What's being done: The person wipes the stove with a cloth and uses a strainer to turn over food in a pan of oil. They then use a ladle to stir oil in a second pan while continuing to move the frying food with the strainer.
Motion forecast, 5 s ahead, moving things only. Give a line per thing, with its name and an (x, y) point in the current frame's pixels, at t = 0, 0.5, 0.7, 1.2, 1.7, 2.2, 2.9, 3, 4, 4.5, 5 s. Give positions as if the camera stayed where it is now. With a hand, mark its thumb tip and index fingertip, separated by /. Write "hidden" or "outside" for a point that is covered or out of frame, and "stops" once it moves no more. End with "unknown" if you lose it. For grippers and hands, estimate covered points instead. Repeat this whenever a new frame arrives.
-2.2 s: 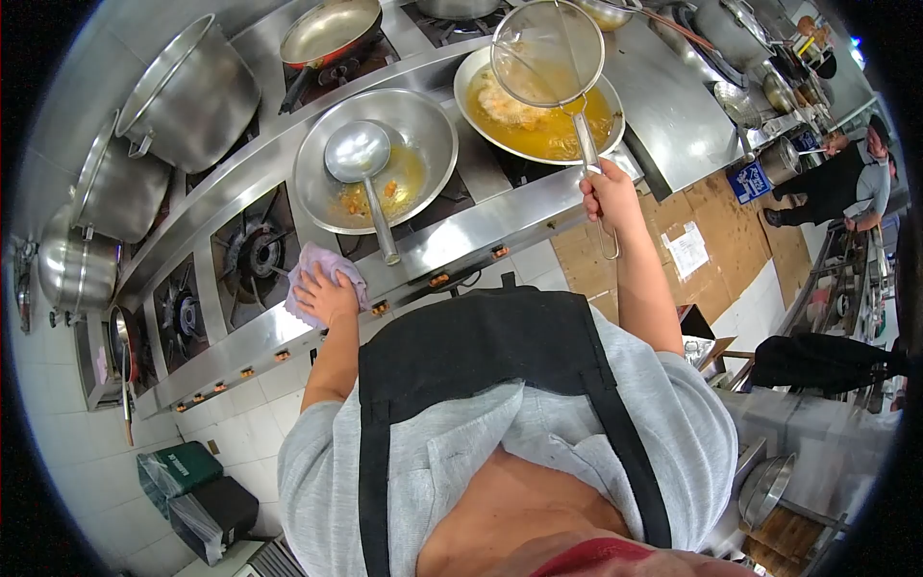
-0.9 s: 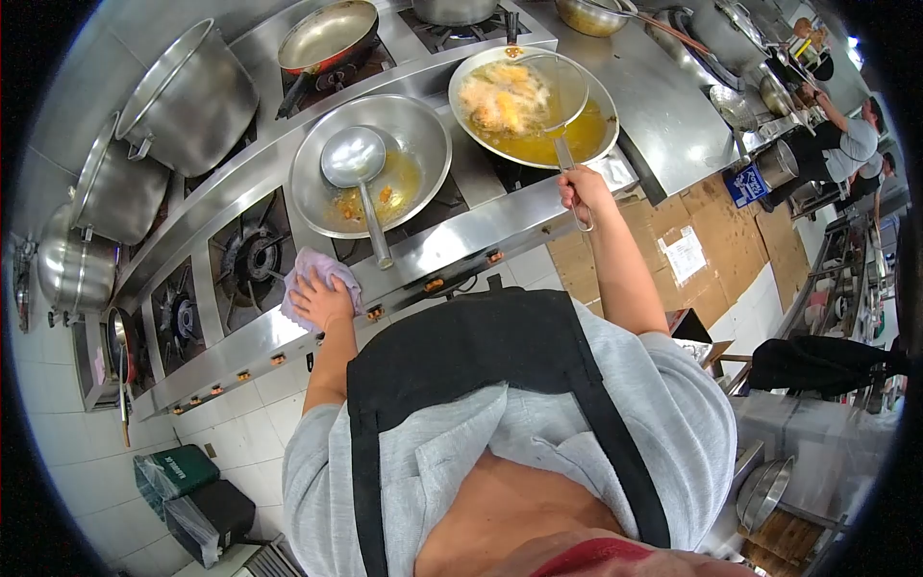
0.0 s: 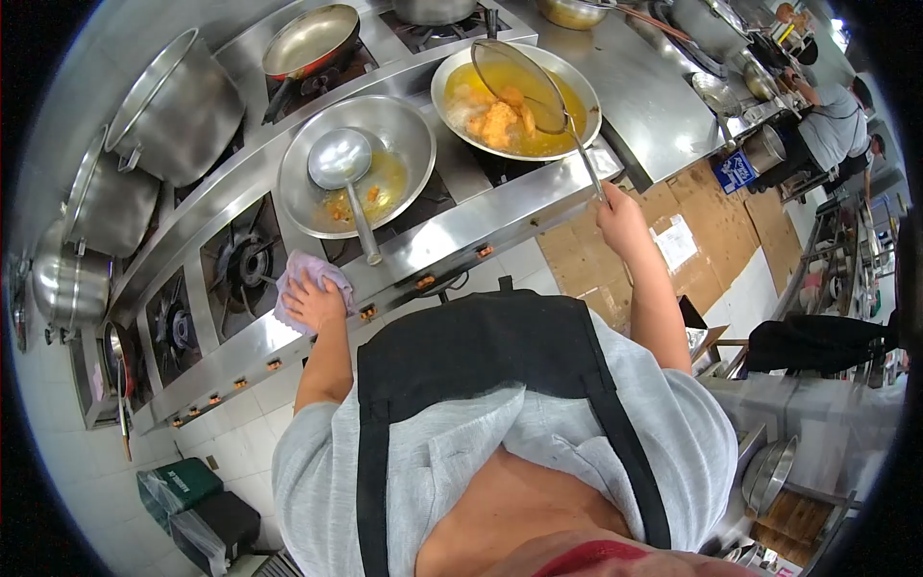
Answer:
wire mesh strainer: (519, 87) (531, 65) (530, 67) (567, 67) (524, 76) (510, 78) (493, 74) (506, 73) (565, 109) (513, 108) (510, 98)
batch of battered fried food: (498, 118) (501, 119) (501, 119) (501, 119) (496, 114) (493, 106) (494, 121) (497, 125) (497, 125) (481, 111) (483, 97)
right hand: (601, 199)/(599, 181) (592, 197)/(586, 178) (593, 192)/(588, 174) (611, 168)/(613, 155) (569, 160)/(567, 160) (575, 162)/(571, 161) (558, 171)/(559, 157) (561, 177)/(561, 164) (582, 190)/(581, 188) (529, 181)/(528, 188) (515, 167)/(514, 171)

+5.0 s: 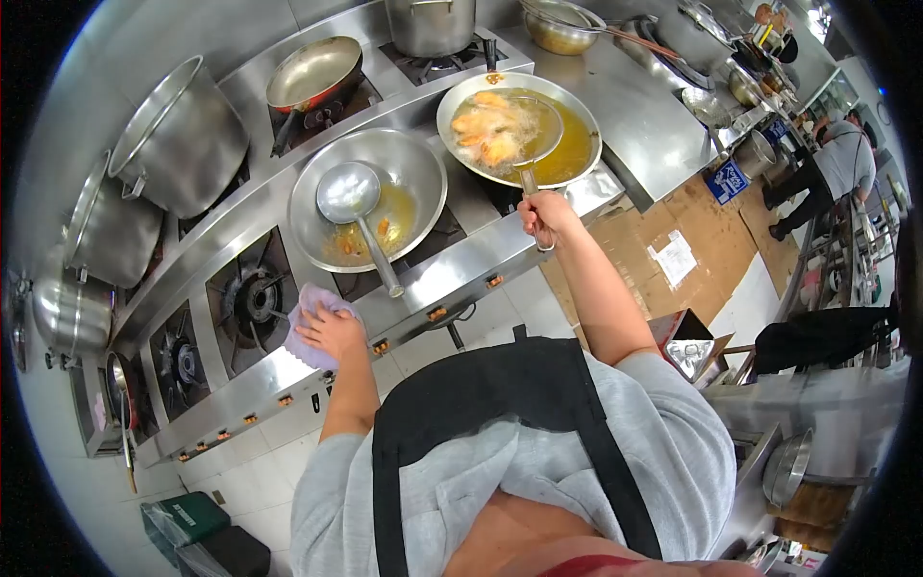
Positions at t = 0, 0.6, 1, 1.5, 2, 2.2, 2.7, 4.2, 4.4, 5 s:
wire mesh strainer: (518, 128) (520, 122) (518, 111) (506, 103) (556, 106) (554, 121) (528, 137) (530, 126) (521, 126) (522, 112)
right hand: (525, 196)/(525, 200) (533, 191)/(533, 195) (541, 191)/(538, 194) (560, 200)/(563, 182) (584, 209)/(589, 193) (576, 218)/(575, 208) (548, 218)/(547, 216) (536, 203)/(535, 204) (531, 203)/(530, 205) (565, 218)/(563, 210)

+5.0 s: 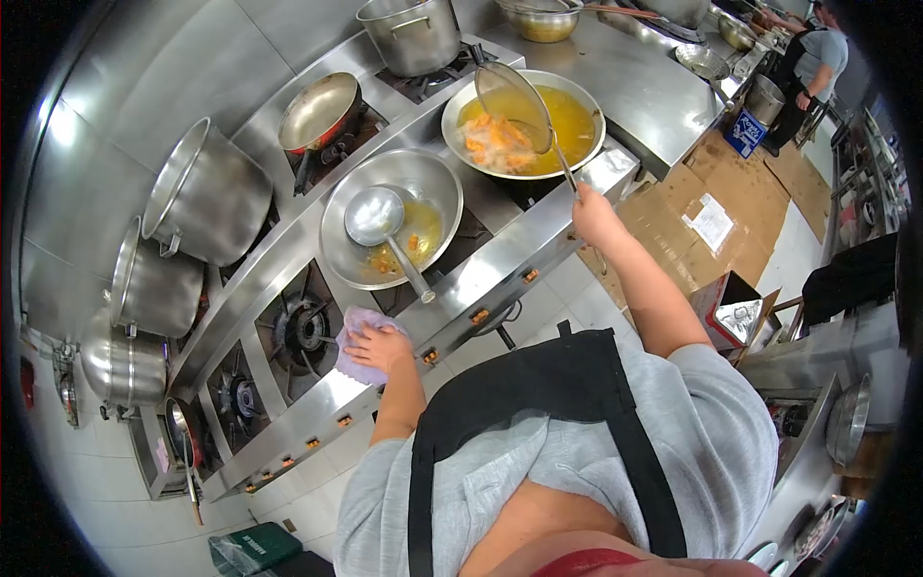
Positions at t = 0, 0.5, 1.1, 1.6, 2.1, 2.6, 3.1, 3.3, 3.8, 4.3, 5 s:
wire mesh strainer: (513, 107) (565, 79) (546, 114) (512, 92) (553, 91) (524, 121) (517, 96) (530, 95) (561, 78) (556, 106) (549, 81)
right hand: (578, 199)/(576, 192) (612, 182)/(615, 165) (585, 194)/(580, 191) (574, 189)/(572, 165) (600, 181)/(599, 165) (565, 196)/(565, 191) (573, 190)/(567, 179) (585, 193)/(581, 173) (615, 184)/(617, 164) (605, 196)/(599, 191) (600, 185)/(602, 168)

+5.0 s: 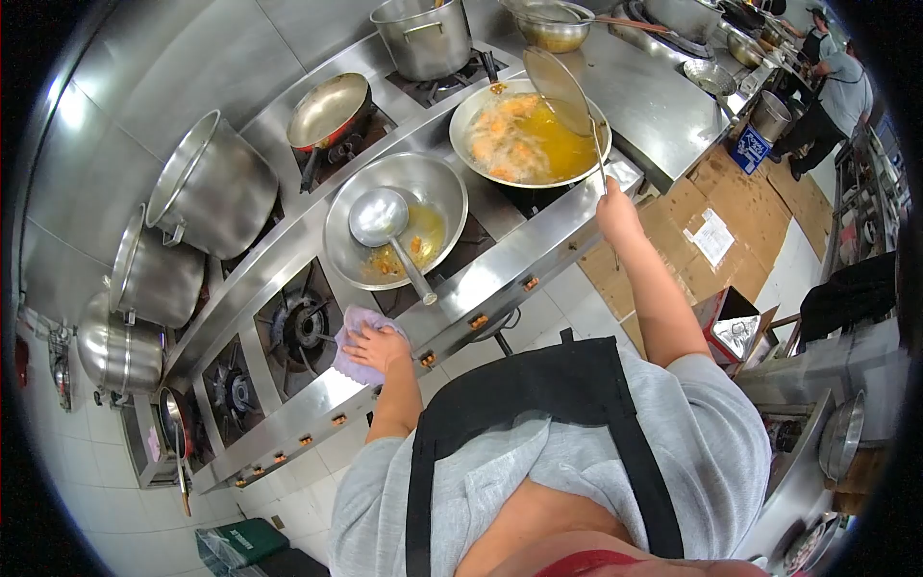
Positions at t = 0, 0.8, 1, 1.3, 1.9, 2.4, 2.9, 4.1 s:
wire mesh strainer: (558, 91) (543, 122) (537, 108) (539, 87) (563, 70) (566, 96) (568, 101) (510, 140)
batch of battered fried food: (506, 140) (504, 142) (501, 143) (503, 138) (512, 135) (514, 131) (518, 136) (483, 148)
right hand: (604, 196)/(607, 179) (581, 205)/(575, 198) (583, 199)/(575, 188) (592, 186)/(591, 168) (613, 175)/(614, 157) (607, 184)/(607, 170) (610, 193)/(611, 182) (554, 199)/(554, 203)

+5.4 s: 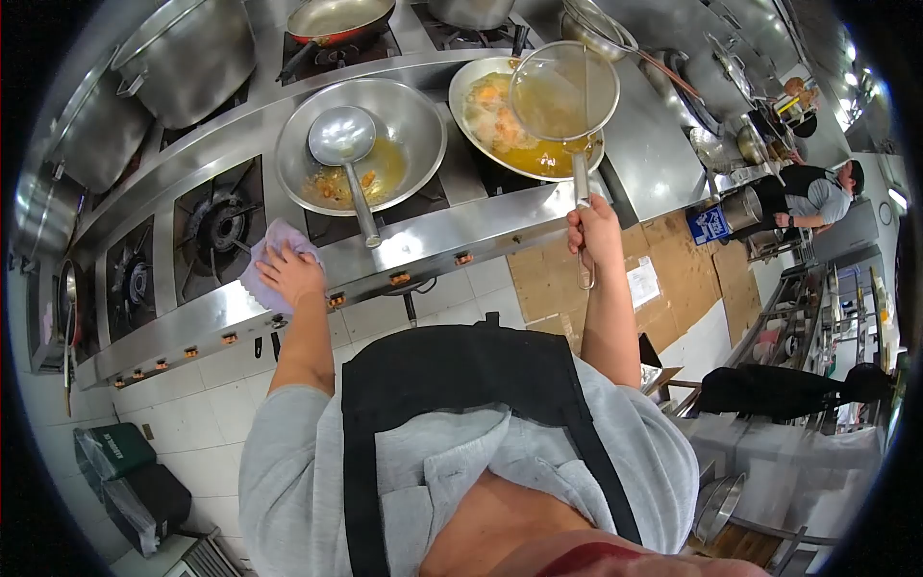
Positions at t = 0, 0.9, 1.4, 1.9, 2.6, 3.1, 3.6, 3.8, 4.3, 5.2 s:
wire mesh strainer: (564, 91) (562, 106) (531, 95) (544, 90) (550, 89) (588, 111) (558, 109) (539, 98) (524, 79) (535, 97)
batch of battered fried food: (500, 115) (506, 109) (496, 109) (503, 116) (510, 130) (510, 130) (516, 130) (507, 119) (506, 121) (508, 133)
right hand: (579, 206)/(574, 192) (560, 195)/(559, 191) (551, 194)/(546, 185) (579, 217)/(579, 199) (585, 222)/(589, 203) (592, 218)/(597, 203) (557, 193)/(555, 189) (545, 189)/(545, 187) (554, 191)/(551, 175) (586, 245)/(584, 219)

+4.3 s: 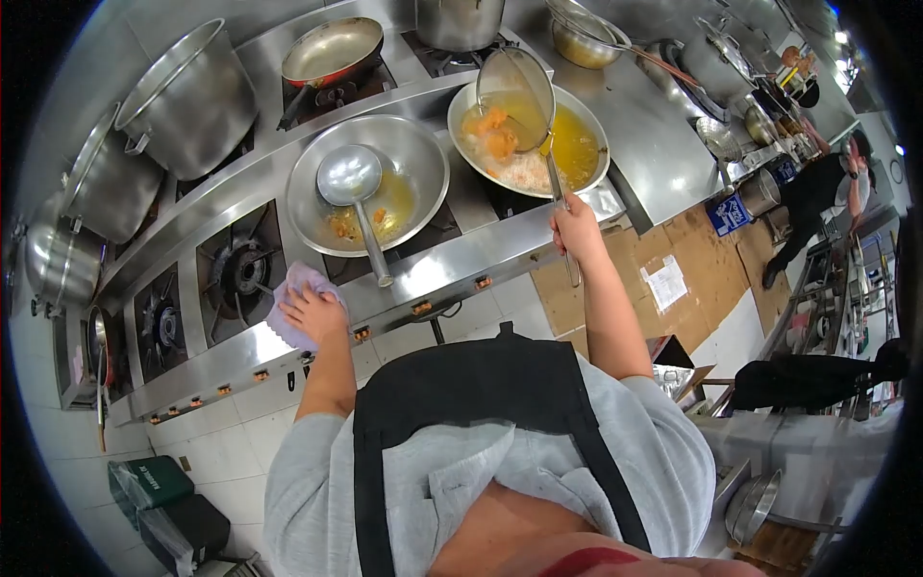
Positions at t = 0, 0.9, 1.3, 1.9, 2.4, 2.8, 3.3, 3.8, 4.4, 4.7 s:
wire mesh strainer: (515, 100) (527, 117) (512, 127) (511, 138) (596, 125) (586, 136) (544, 115) (532, 113) (563, 114) (592, 118)
batch of battered fried food: (502, 146) (505, 158) (505, 158) (562, 164) (543, 146) (541, 138) (520, 133) (520, 148) (540, 163) (540, 163)
right hand: (558, 210)/(555, 194) (595, 262)/(591, 235) (583, 274)/(581, 246) (572, 265)/(572, 243) (606, 230)/(609, 216) (570, 224)/(569, 213) (546, 206)/(542, 198) (569, 225)/(572, 205) (600, 254)/(595, 232) (613, 239)/(618, 221)

